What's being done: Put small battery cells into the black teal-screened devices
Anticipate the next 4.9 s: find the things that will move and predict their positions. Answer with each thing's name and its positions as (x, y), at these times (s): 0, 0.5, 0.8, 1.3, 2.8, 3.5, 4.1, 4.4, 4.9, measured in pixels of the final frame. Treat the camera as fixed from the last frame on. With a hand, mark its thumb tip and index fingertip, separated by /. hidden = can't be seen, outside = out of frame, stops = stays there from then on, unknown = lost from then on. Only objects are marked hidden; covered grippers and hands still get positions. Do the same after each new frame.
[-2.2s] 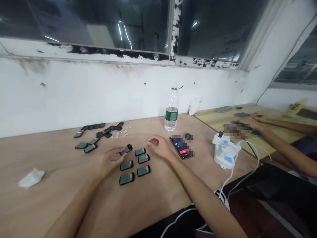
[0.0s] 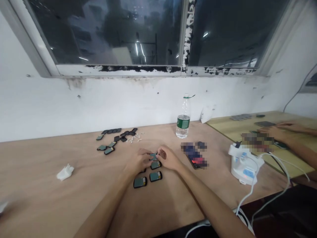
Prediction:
black teal-screened device: (143, 170) (143, 170) (143, 170) hidden hidden (140, 168) (146, 165) stops
small battery cell: (157, 155) (169, 146) (170, 152) hidden (170, 153) stops
small battery cell: (159, 163) (159, 163) (159, 163) hidden (173, 150) (172, 153) stops
small battery cell: hidden hidden hidden hidden hidden (144, 167) (150, 164) (151, 164) (158, 159)
left hand: (152, 160)/(153, 159) (152, 159)/(151, 157) (151, 160)/(151, 159) (156, 167)/(154, 168) (154, 167)/(152, 169) (141, 173)/(142, 170) (146, 168)/(145, 167) stops
right hand: (158, 156)/(159, 156) (168, 146)/(168, 146) (173, 150)/(171, 152) (163, 159)/(160, 160) (174, 150)/(173, 151) (171, 144)/(170, 148) (152, 169)/(150, 164) (152, 169)/(150, 163) (152, 163)/(152, 163)

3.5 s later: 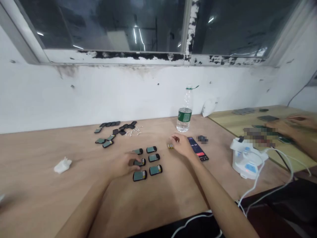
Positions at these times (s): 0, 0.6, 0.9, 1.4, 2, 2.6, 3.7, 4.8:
black teal-screened device: (139, 162) (146, 159) (147, 159) (146, 159) (139, 160) hidden hidden hidden
black teal-screened device: (156, 170) (156, 170) (156, 170) (156, 170) (156, 170) (156, 170) (150, 160) (151, 161)
small battery cell: (143, 161) (149, 159) (150, 158) (158, 153) (165, 148) hidden hidden hidden
small battery cell: (160, 169) (160, 169) (160, 169) (160, 169) (160, 169) (160, 169) (154, 159) (155, 160)
left hand: (140, 167)/(141, 164) (145, 162)/(144, 161) (146, 163)/(145, 163) (146, 162)/(144, 162) (139, 163)/(136, 163) (149, 166)/(147, 166) (151, 164)/(149, 162) (150, 164)/(149, 165)
right hand: (171, 138)/(170, 142) (151, 163)/(149, 158) (152, 163)/(150, 158) (152, 158)/(151, 157) (167, 144)/(164, 143) (170, 141)/(167, 141) (154, 165)/(155, 158) (155, 166)/(157, 160)

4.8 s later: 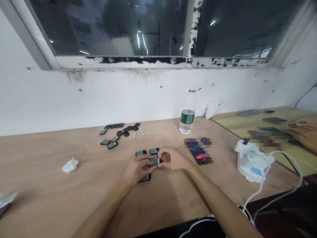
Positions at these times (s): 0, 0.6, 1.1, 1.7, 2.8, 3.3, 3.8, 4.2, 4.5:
black teal-screened device: (155, 162) (156, 161) (159, 172) stops
black teal-screened device: (145, 178) (145, 178) (144, 177) (144, 175) (148, 160) (143, 159) (145, 166) (146, 172) (146, 172)
small battery cell: (158, 161) (161, 154) (179, 147) hidden (178, 148) stops
small battery cell: hidden hidden hidden (148, 175) hidden (165, 146) (167, 150) hidden hidden
left hand: (154, 165)/(152, 166) (155, 165)/(153, 165) (159, 177)/(158, 171) (144, 179)/(145, 179) (148, 163)/(148, 165) (145, 161)/(143, 162) unknown
right hand: (158, 167)/(160, 160) (161, 153)/(163, 151) (178, 143)/(177, 146) (178, 136)/(177, 139) (154, 165)/(154, 159) (164, 148)/(163, 147) (173, 142)/(169, 142) (169, 148)/(165, 149) (174, 141)/(170, 143)

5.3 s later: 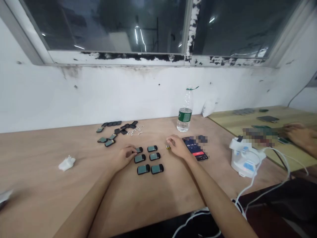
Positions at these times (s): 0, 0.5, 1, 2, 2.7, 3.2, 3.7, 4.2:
black teal-screened device: (138, 150) (137, 150) (145, 154) (145, 154) (140, 147) (137, 150) hidden hidden
small battery cell: (169, 145) (169, 145) (169, 145) (169, 145) hidden hidden (165, 144) (160, 144)
small battery cell: hidden (167, 147) (157, 148) (149, 152) (143, 147) (141, 149) hidden hidden
left hand: (137, 152)/(137, 153) (137, 152)/(135, 151) (145, 157)/(145, 154) (144, 158)/(144, 156) (141, 149)/(139, 149) (138, 151)/(138, 148) (151, 150)/(152, 148) (150, 151)/(151, 150)
right hand: (169, 141)/(167, 142) (168, 149)/(165, 146) (157, 150)/(157, 147) (151, 156)/(147, 152) (171, 140)/(164, 139) (169, 148)/(165, 145) (165, 146)/(162, 142) (160, 147)/(157, 144)

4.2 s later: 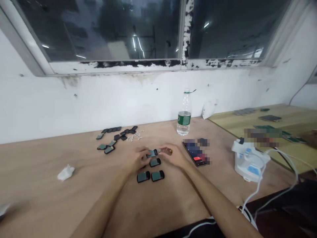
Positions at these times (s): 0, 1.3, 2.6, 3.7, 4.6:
black teal-screened device: hidden hidden hidden (140, 167) (150, 159)
small battery cell: hidden hidden (159, 155) (158, 163) hidden
small battery cell: hidden hidden hidden (165, 155) (155, 157)
left hand: (150, 157)/(151, 156) (152, 155)/(152, 155) (155, 166)/(154, 167) (139, 169)/(138, 169) (149, 163)/(150, 164)
right hand: (160, 153)/(157, 149) (172, 153)/(168, 150) (165, 156)/(158, 155) (170, 156)/(165, 156) (154, 156)/(155, 155)

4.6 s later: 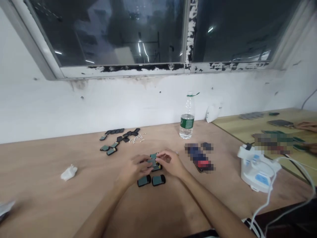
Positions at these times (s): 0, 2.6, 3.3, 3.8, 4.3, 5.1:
black teal-screened device: (151, 162) hidden hidden hidden (142, 168) (142, 168)
black teal-screened device: (144, 180) (147, 172) (148, 169) (150, 169) hidden hidden
small battery cell: (156, 160) hidden hidden hidden (145, 166) (145, 166)
small battery cell: hidden (176, 155) (176, 155) (176, 155) (177, 153) (162, 170)
left hand: (151, 166)/(152, 167) (147, 177)/(147, 176) (148, 173)/(150, 173) (147, 174)/(147, 174) unknown
right hand: (156, 159)/(157, 158) (155, 169)/(155, 163) (152, 175)/(151, 165) (159, 165)/(153, 162) (178, 153)/(176, 154) (162, 169)/(162, 168)

